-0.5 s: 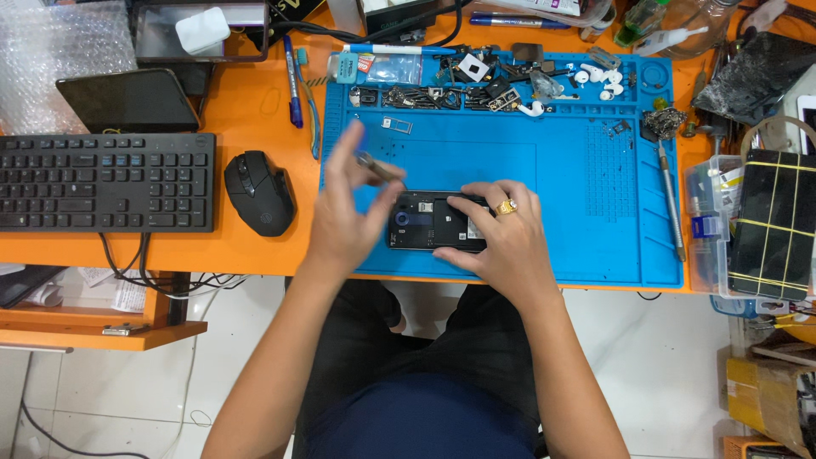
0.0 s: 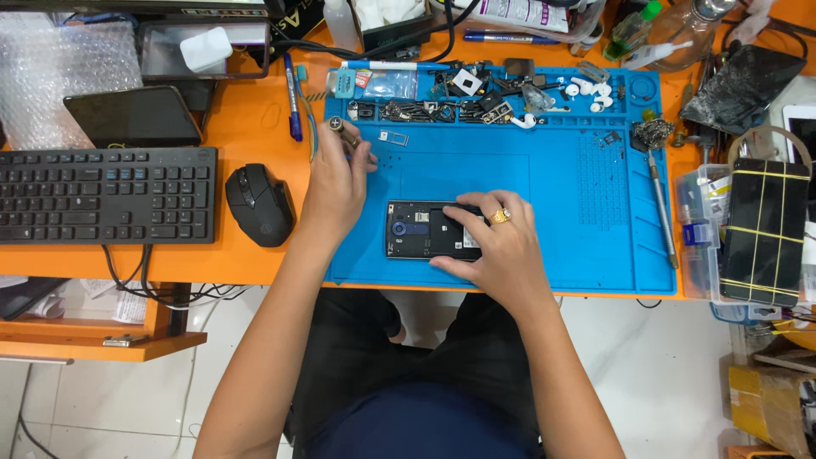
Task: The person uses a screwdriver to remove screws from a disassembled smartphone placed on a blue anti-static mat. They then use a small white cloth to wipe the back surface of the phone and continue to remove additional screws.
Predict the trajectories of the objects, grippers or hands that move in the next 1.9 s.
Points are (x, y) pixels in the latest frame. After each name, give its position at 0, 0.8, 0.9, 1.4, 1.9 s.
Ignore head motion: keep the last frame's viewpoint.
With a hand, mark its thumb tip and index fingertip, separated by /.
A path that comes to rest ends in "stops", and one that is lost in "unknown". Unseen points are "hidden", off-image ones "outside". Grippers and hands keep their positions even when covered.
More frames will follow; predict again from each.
small metal screwdriver: (349, 138) (413, 230) (414, 231) (418, 236) hidden
left hand: (364, 140)/(359, 135) (422, 244)/(412, 207) (422, 246)/(413, 211) (426, 249)/(422, 214) (435, 255)/(450, 234)

